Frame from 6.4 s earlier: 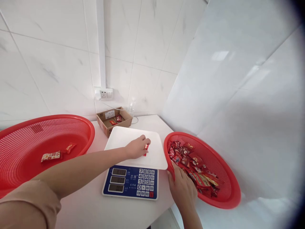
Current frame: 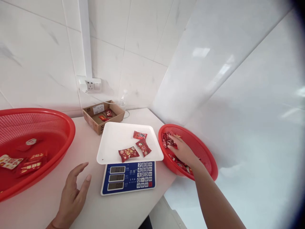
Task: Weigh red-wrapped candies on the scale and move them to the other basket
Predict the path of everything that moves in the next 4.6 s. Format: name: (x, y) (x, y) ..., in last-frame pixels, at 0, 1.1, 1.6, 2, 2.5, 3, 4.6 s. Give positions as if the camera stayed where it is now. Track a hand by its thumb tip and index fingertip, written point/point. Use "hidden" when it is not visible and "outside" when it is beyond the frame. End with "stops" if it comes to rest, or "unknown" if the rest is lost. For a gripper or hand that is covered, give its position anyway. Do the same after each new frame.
red and gold snack packet: hidden hidden (191, 141) (194, 143) (156, 134) (123, 141) (123, 142)
long pink candy packet: hidden hidden (182, 150) (179, 144) (186, 156) (186, 156) hidden
right hand: (168, 145)/(168, 136) (183, 161)/(181, 149) (189, 145)/(189, 140) (191, 143)/(191, 143) (157, 137)/(155, 132) (125, 156)/(126, 140) (175, 155)/(179, 157)

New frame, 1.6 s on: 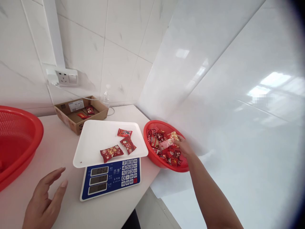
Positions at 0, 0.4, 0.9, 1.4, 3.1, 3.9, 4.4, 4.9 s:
red and gold snack packet: (173, 136) (176, 138) (140, 131) (105, 141) (106, 145) stops
long pink candy packet: (166, 144) (163, 140) (167, 157) stops
right hand: (172, 140)/(172, 135) (173, 137)/(174, 138) (142, 133)/(140, 129) (108, 156)/(110, 139) (160, 150)/(163, 151) (160, 154)/(158, 151) (159, 154)/(157, 155) (158, 155)/(156, 155)

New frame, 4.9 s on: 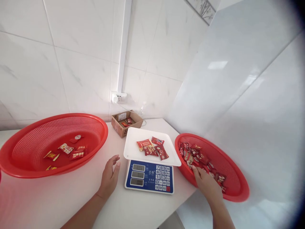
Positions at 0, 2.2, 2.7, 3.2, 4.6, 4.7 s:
large red plastic basket: (56, 144) (56, 144) (59, 151) (64, 161) stops
dark red snack packet: (162, 152) (162, 152) (162, 152) (162, 152) (161, 175) (159, 173)
left hand: (118, 162)/(118, 156) (106, 168)/(104, 156) unknown
right hand: (193, 167)/(191, 168) (179, 171)/(175, 170) (177, 172)/(174, 171) (178, 172)/(174, 171) (166, 163)/(156, 168) (170, 164)/(154, 168)

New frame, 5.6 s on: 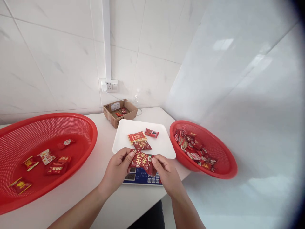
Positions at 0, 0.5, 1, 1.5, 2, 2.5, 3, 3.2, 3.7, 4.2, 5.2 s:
dark red snack packet: (142, 161) (140, 164) (144, 177) (143, 170) (147, 164) (118, 145) (114, 141) (121, 148) (116, 148) (120, 158) (119, 158)
dark red snack packet: (142, 145) (142, 145) (142, 145) (142, 145) (142, 145) (142, 146) (144, 146) (139, 159) (134, 158) (135, 154) (134, 166)
left hand: (137, 151)/(133, 160) (135, 151)/(130, 160) (141, 164)/(141, 163) (144, 167)/(137, 172) (139, 158)/(141, 157) (114, 141)/(114, 133) (121, 145)/(125, 142) (128, 151)/(132, 149) (126, 149)/(124, 155) (127, 150)/(136, 150) (135, 161)/(138, 158)
right hand: (151, 157)/(152, 169) (150, 162)/(152, 173) (144, 171)/(144, 168) (148, 161)/(148, 165) (154, 154)/(154, 164) (149, 151)/(146, 146) (151, 145)/(144, 141) (145, 152)/(137, 151) (144, 154)/(142, 156) (146, 163)/(142, 160) (145, 159)/(149, 162)

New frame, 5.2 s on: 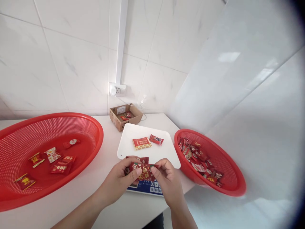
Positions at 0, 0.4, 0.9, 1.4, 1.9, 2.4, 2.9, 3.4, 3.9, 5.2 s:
narrow red candy with black lettering: (156, 140) (156, 140) (156, 140) (156, 140) (155, 139) (143, 153) (142, 167) (145, 168) (145, 174) hidden
dark red snack packet: (139, 163) (139, 163) (148, 149) (157, 154) (159, 158) stops
dark red snack packet: (143, 172) (141, 174) (153, 153) (151, 148) (148, 152) stops
left hand: (142, 167)/(144, 164) (142, 173)/(145, 161) (134, 161)/(132, 147) (136, 162)/(133, 148) (135, 162)/(134, 149) (135, 160)/(136, 161) (142, 165)/(143, 174) (144, 171)/(138, 180) (144, 177)/(150, 181) (142, 173)/(138, 184)
right hand: (152, 165)/(155, 170) (148, 167)/(145, 171) (159, 148)/(158, 151) (154, 149)/(154, 140) (156, 143)/(153, 137) (152, 155)/(145, 151) (148, 156)/(149, 165) (151, 156)/(156, 169) (152, 158)/(154, 166) (149, 135)/(146, 131)

